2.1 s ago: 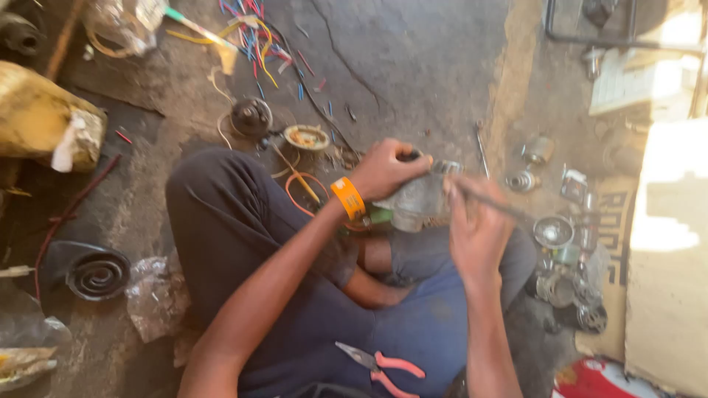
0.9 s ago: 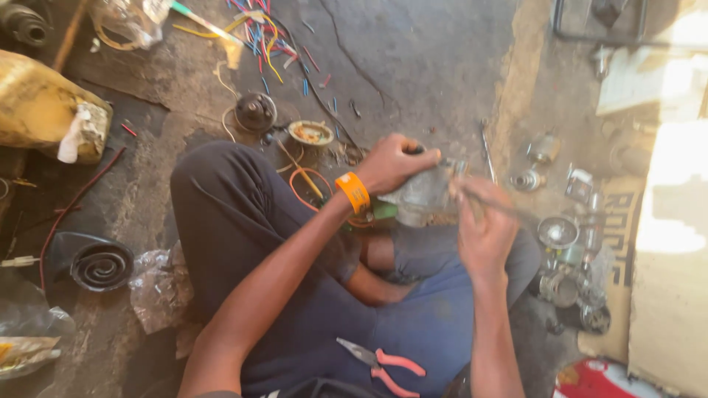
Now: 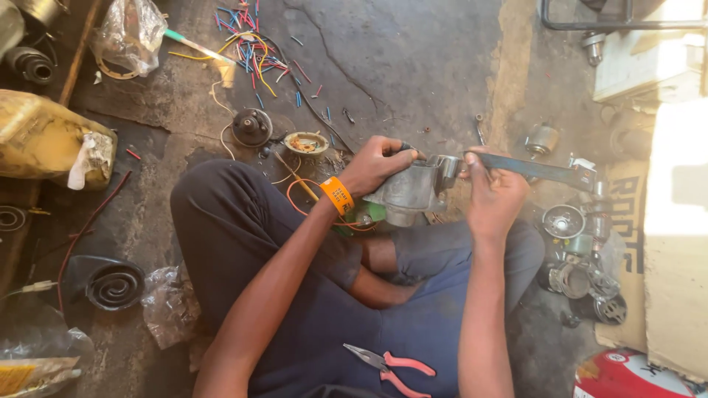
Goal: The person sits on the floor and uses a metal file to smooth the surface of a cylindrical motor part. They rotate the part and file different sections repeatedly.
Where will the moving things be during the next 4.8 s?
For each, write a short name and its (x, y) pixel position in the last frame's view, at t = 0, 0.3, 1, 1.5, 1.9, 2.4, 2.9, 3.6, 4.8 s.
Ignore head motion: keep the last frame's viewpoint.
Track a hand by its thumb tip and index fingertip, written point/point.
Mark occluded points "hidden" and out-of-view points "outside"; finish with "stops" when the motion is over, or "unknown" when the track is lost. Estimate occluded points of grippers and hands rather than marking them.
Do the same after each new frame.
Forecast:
flat blue-grey metal file: (525, 169) (504, 180) (507, 179) (495, 188) (485, 206) (483, 192) (479, 211) (484, 201) (480, 214)
left hand: (414, 153)/(419, 160) (407, 157)/(416, 162) (419, 157)/(414, 161) (431, 154)/(424, 167) (433, 160)/(422, 164) (435, 161)/(422, 166) (438, 169)/(419, 160) (439, 168)/(419, 158) (432, 160)/(419, 165)
right hand: (470, 156)/(473, 148) (486, 169)/(486, 162) (484, 170)/(483, 159) (446, 182)/(448, 170) (445, 185)/(441, 174) (449, 189)/(444, 178) (447, 193)/(441, 181) (456, 194)/(449, 180) (450, 200)/(447, 189)

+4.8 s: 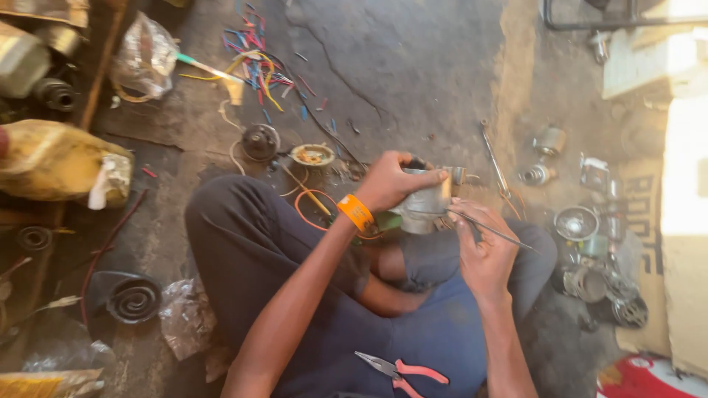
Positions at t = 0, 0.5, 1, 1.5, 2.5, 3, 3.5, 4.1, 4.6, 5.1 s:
flat blue-grey metal file: (492, 231) (491, 220) (485, 237) (470, 225) (487, 218) (484, 222) (483, 222) (484, 211) (482, 224) (488, 219)

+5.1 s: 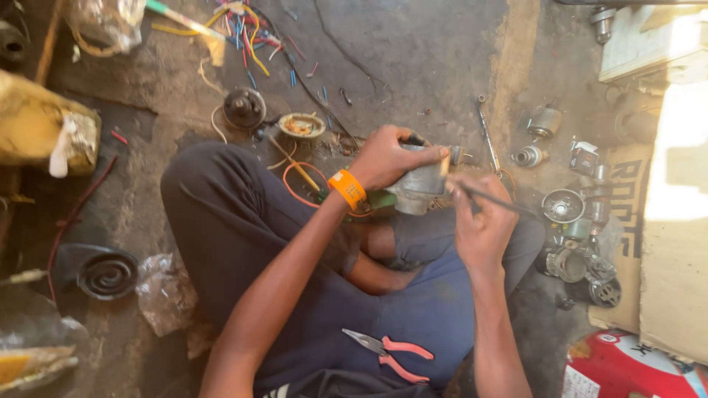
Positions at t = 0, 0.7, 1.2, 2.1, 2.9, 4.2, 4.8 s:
grey cylindrical metal motor housing: (420, 179) (410, 168) (407, 170) (405, 169) (416, 147) (404, 161) (403, 164)
flat blue-grey metal file: (485, 196) (474, 185) (480, 175) (471, 194) (448, 233) (459, 243) (476, 161)
left hand: (441, 154)/(419, 159) (432, 140)/(413, 144) (431, 144)/(408, 144) (426, 143)/(406, 149) (428, 161)/(412, 114) (413, 142)/(412, 134) (420, 138)/(410, 139)
right hand: (456, 192)/(452, 177) (445, 178)/(443, 163) (449, 177)/(448, 169) (440, 190)/(437, 177) (410, 236)/(411, 229) (420, 230)/(421, 222) (439, 161)/(435, 146)

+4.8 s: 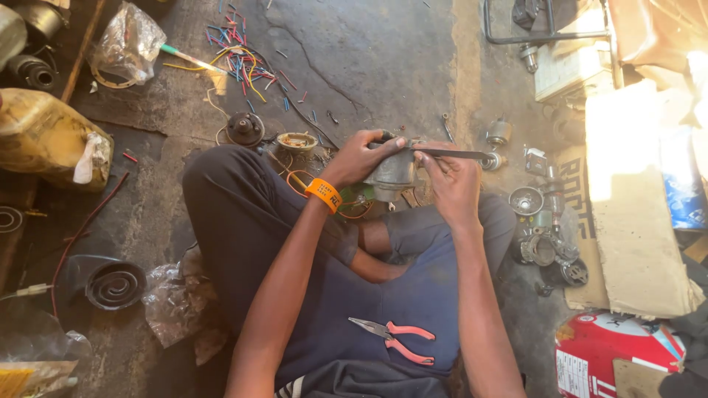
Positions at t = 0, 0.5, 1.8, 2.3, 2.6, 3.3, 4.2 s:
flat blue-grey metal file: (451, 154) (428, 142) (427, 176) (429, 167) (424, 178) (425, 169) (461, 176)
left hand: (405, 143)/(395, 150) (391, 138)/(395, 131) (402, 145)/(391, 159) (405, 145)/(390, 159) (406, 140)/(392, 158) (403, 132)/(394, 145) (407, 143)/(392, 162)
right hand: (423, 157)/(418, 146) (413, 151)/(417, 145) (413, 169)/(410, 158) (413, 171)/(409, 163) (411, 175)/(409, 165) (413, 160)/(411, 151) (429, 176)/(425, 166)

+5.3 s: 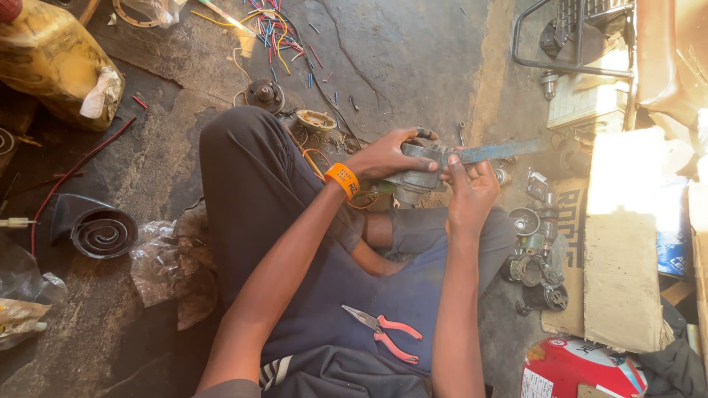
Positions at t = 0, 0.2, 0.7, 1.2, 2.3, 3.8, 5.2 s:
flat blue-grey metal file: (493, 153) (496, 180) (488, 202) (494, 179) (470, 195) (491, 193) (468, 184)
left hand: (433, 169)/(434, 142) (434, 162)/(433, 140) (436, 156)/(431, 145) (429, 156)/(417, 133) (436, 149)/(425, 140) (436, 147)/(422, 155) (438, 153)/(427, 152)
right hand: (453, 158)/(459, 150) (463, 168)/(468, 160) (454, 185)/(457, 177) (456, 170)/(453, 164) (442, 181)/(438, 172) (447, 190)/(445, 178) (443, 177)/(441, 168)

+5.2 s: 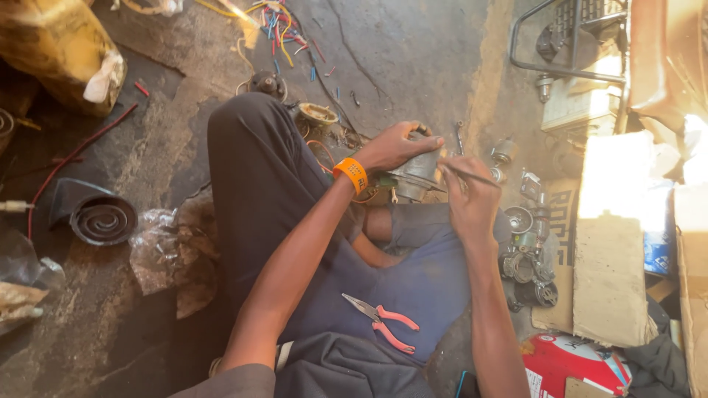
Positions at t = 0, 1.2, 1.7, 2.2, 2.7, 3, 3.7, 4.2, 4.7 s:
grey cylindrical metal motor housing: (418, 164) (413, 161) (423, 156) (419, 149) (419, 149) (419, 149) (374, 135) (342, 140) (341, 147)
flat blue-grey metal file: (470, 175) (427, 302) (441, 298) (441, 298) (441, 298) (441, 298) (441, 298) (445, 290) (456, 298)
left hand: (440, 146)/(428, 146) (432, 139)/(416, 128) (429, 192)/(433, 122) (382, 169)/(363, 99) (297, 189)/(228, 160) (340, 212)/(294, 177) (438, 119)/(422, 90) (340, 92)/(340, 77) (337, 108)/(318, 96)
right hand: (445, 168)/(443, 160) (430, 324)/(427, 317) (450, 248)/(500, 248) (444, 260)/(500, 252) (446, 271)/(486, 263) (456, 278)/(472, 270) (423, 292)/(458, 284) (429, 293)/(457, 285) (443, 294)/(453, 291)

